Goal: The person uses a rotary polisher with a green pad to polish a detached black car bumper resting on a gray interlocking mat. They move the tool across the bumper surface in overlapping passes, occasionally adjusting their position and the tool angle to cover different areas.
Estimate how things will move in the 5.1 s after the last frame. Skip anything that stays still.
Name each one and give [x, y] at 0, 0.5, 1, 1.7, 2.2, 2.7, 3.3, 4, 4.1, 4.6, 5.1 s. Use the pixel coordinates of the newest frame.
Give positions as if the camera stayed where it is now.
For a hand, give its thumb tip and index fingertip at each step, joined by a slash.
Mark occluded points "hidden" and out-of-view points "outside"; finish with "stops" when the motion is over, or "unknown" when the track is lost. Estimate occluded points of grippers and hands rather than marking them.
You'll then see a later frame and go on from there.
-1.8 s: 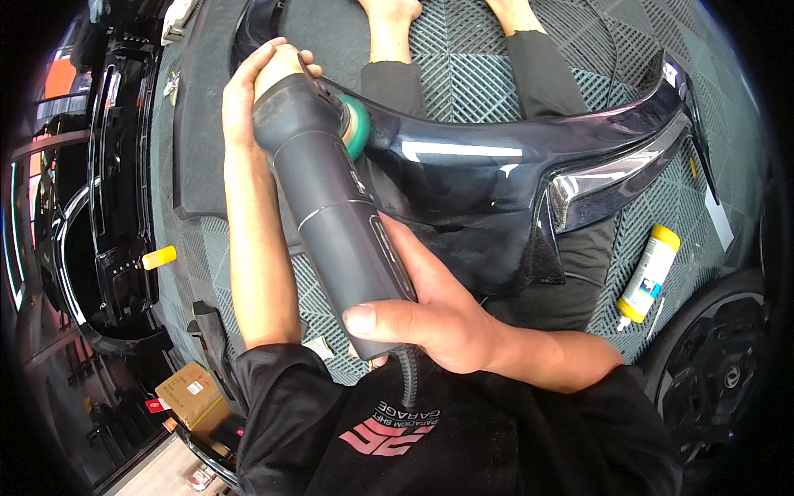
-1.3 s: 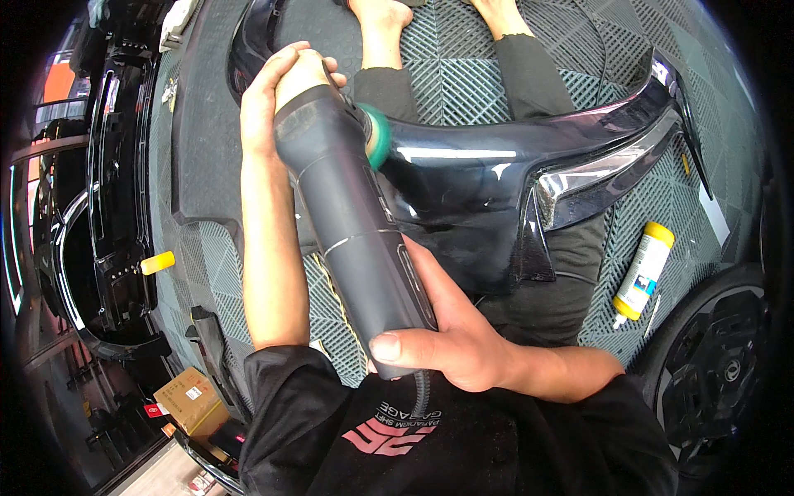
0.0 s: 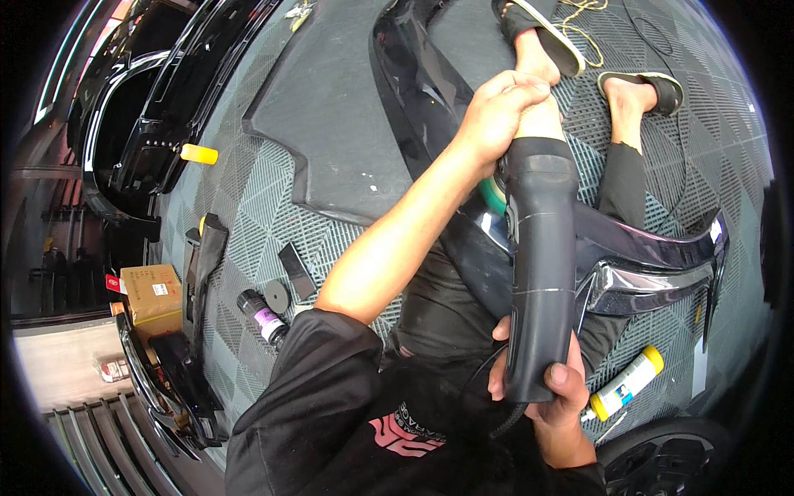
black rotary polisher with green pad: [542, 248] [500, 200] [530, 234] [583, 283] [553, 271] [501, 217] [569, 290] [559, 278] [533, 260] [418, 173] [421, 206]
left hand: [540, 86]/[541, 86] [471, 55]/[477, 55] [510, 77]/[511, 75] [592, 124]/[591, 121] [565, 110]/[567, 110] [489, 69]/[496, 68] [581, 127]/[580, 122] [574, 129]/[576, 120] [532, 101]/[540, 96] [392, 41]/[415, 39] [386, 74]/[406, 70]
right hand: [554, 370]/[527, 298] [532, 310]/[497, 246] [560, 348]/[521, 286] [590, 404]/[563, 329] [539, 401]/[530, 319] [508, 343]/[496, 260] [560, 414]/[550, 329] [547, 397]/[525, 341] [527, 372]/[509, 313] [406, 224]/[418, 194] [414, 289]/[435, 233]

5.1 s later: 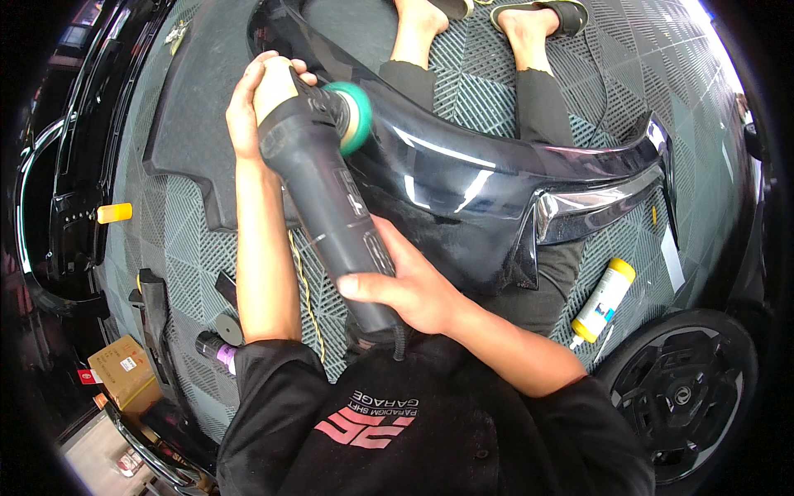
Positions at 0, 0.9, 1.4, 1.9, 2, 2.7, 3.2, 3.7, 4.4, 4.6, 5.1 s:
black rotary polisher with green pad: [323, 192] [539, 264] [554, 292] [487, 319] [486, 326] [554, 325] [552, 313] [521, 312] [403, 301] [379, 284] [319, 250]
left hand: [254, 67]/[276, 56] [559, 160]/[547, 135] [559, 233]/[548, 199] [465, 287]/[447, 249] [458, 288]/[440, 251] [553, 284]/[540, 249] [408, 285]/[453, 278] [390, 264]/[466, 251] [328, 270]/[339, 218] [289, 240]/[310, 205] [226, 198]/[253, 180]
right hand: [340, 284]/[348, 216] [520, 373]/[512, 318] [544, 381]/[535, 335] [517, 400]/[512, 342] [518, 403]/[512, 345] [565, 381]/[542, 341] [559, 380]/[536, 335] [530, 376]/[512, 329] [434, 359]/[436, 294] [404, 351]/[411, 275] [375, 361]/[360, 243]

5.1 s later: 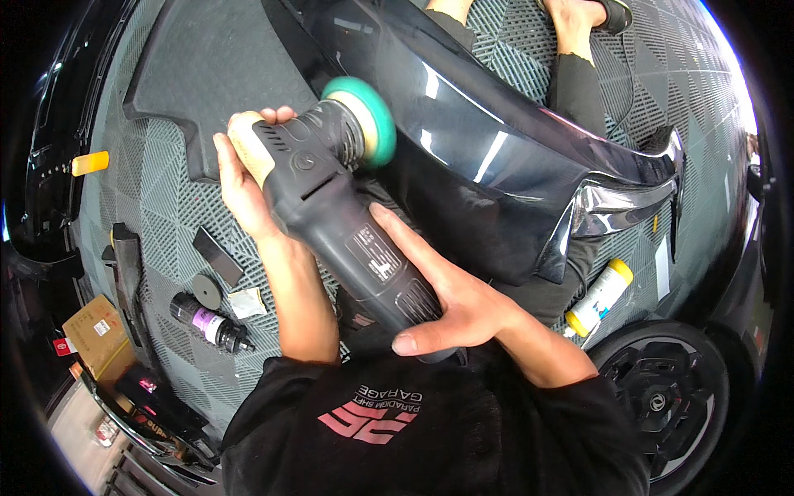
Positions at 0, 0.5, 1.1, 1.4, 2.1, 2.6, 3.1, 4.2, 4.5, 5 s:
black rotary polisher with green pad: [333, 217] [342, 230] [288, 167] [287, 156] [277, 145] [315, 182] [368, 233] [363, 243] [352, 238] [361, 242]
left hand: [215, 143]/[252, 122] [221, 148]/[255, 125] [203, 94]/[232, 77] [199, 82]/[231, 64] [199, 71]/[230, 55] [209, 100]/[242, 84] [229, 146]/[271, 124] [232, 156]/[272, 132] [228, 154]/[267, 133] [232, 151]/[273, 129]
right hand: [395, 356]/[382, 211] [407, 373]/[403, 240] [324, 285]/[336, 164] [324, 275]/[337, 153] [294, 249]/[318, 140] [357, 305]/[366, 187] [432, 350]/[430, 240] [423, 361]/[423, 253] stops

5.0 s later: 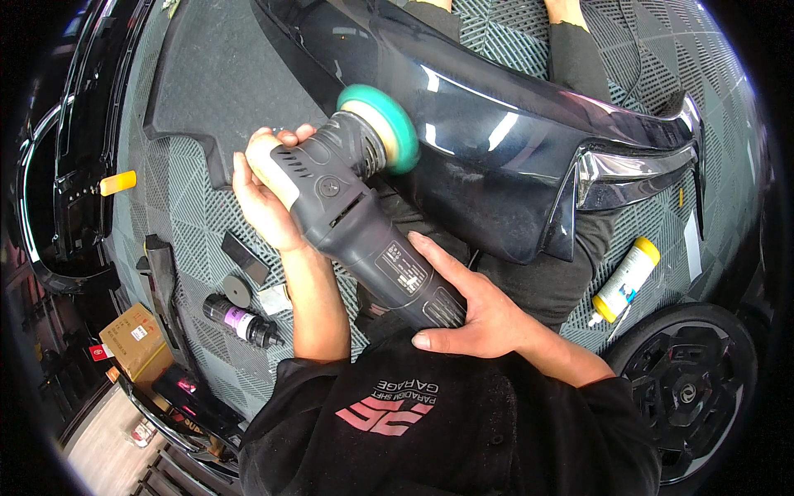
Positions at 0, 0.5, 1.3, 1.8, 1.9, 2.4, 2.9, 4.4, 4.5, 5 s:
black rotary polisher with green pad: [355, 229] [329, 204] [394, 241] [401, 240] [405, 241] [441, 253] [462, 255] [525, 266] [522, 266] [488, 263]
left hand: [236, 159]/[268, 136] [223, 142]/[250, 121] [254, 189]/[288, 158] [255, 197]/[291, 159] [259, 199]/[294, 160] [315, 201]/[340, 150] [347, 191]/[376, 134] [523, 184]/[513, 135] [516, 185]/[508, 135] [406, 188]/[422, 140]
right hand: [421, 342]/[417, 232] [398, 322]/[390, 211] [466, 341]/[457, 251] [462, 334]/[470, 249] [461, 334]/[474, 249] [473, 345]/[488, 264] [482, 346]/[490, 271] [516, 357]/[515, 297] [515, 357]/[514, 296] [504, 352]/[504, 291]

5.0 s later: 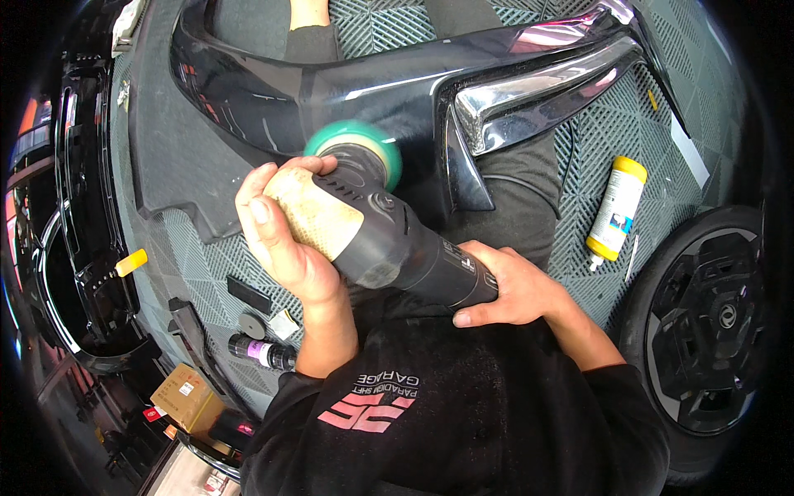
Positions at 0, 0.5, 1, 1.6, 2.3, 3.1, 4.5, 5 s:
black rotary polisher with green pad: [382, 239] [403, 236] [432, 240] [409, 254] [439, 270] [440, 283] [440, 289] [442, 297]
left hand: [251, 206]/[268, 162] [278, 188]/[297, 147] [325, 175]/[332, 137] [286, 213]/[299, 172] [336, 243]/[340, 193] [330, 281]/[338, 229] [331, 294]/[337, 237] [325, 296]/[334, 237]
right hand: [456, 324]/[448, 261] [468, 325]/[460, 264] [485, 330]/[478, 274] [476, 338]/[468, 282] [497, 351]/[489, 291] [499, 352]/[489, 297] [498, 354]/[490, 297] [501, 364]/[493, 307]

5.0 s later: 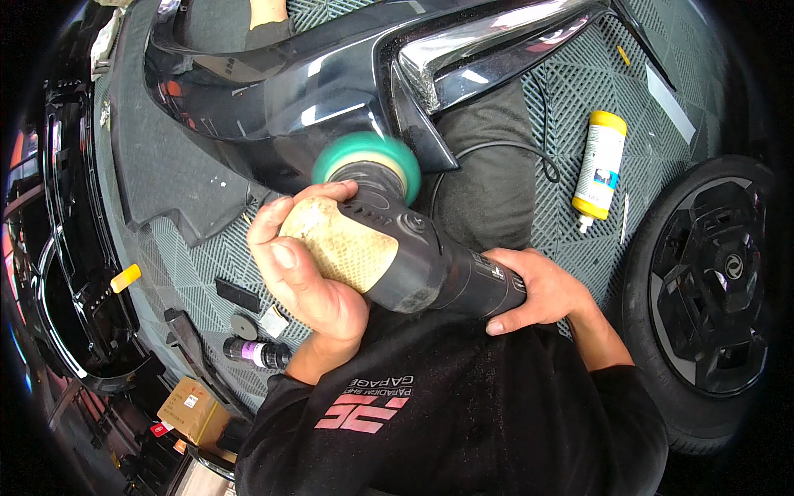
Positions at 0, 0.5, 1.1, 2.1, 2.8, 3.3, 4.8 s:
black rotary polisher with green pad: [407, 257] [383, 260] [395, 255] [369, 233] [518, 202] [537, 204] [518, 124]
left hand: [270, 252]/[282, 197] [247, 256]/[260, 205] [262, 235]/[273, 185] [224, 204]/[247, 159] [506, 175]/[418, 85] [538, 169]/[470, 96] [448, 17]/outside
right hand: [489, 333]/[474, 273] [476, 328]/[459, 270] [488, 338]/[473, 265] [469, 326]/[450, 246] [561, 338]/[544, 261] [579, 339]/[575, 287] [605, 272]/[595, 215]

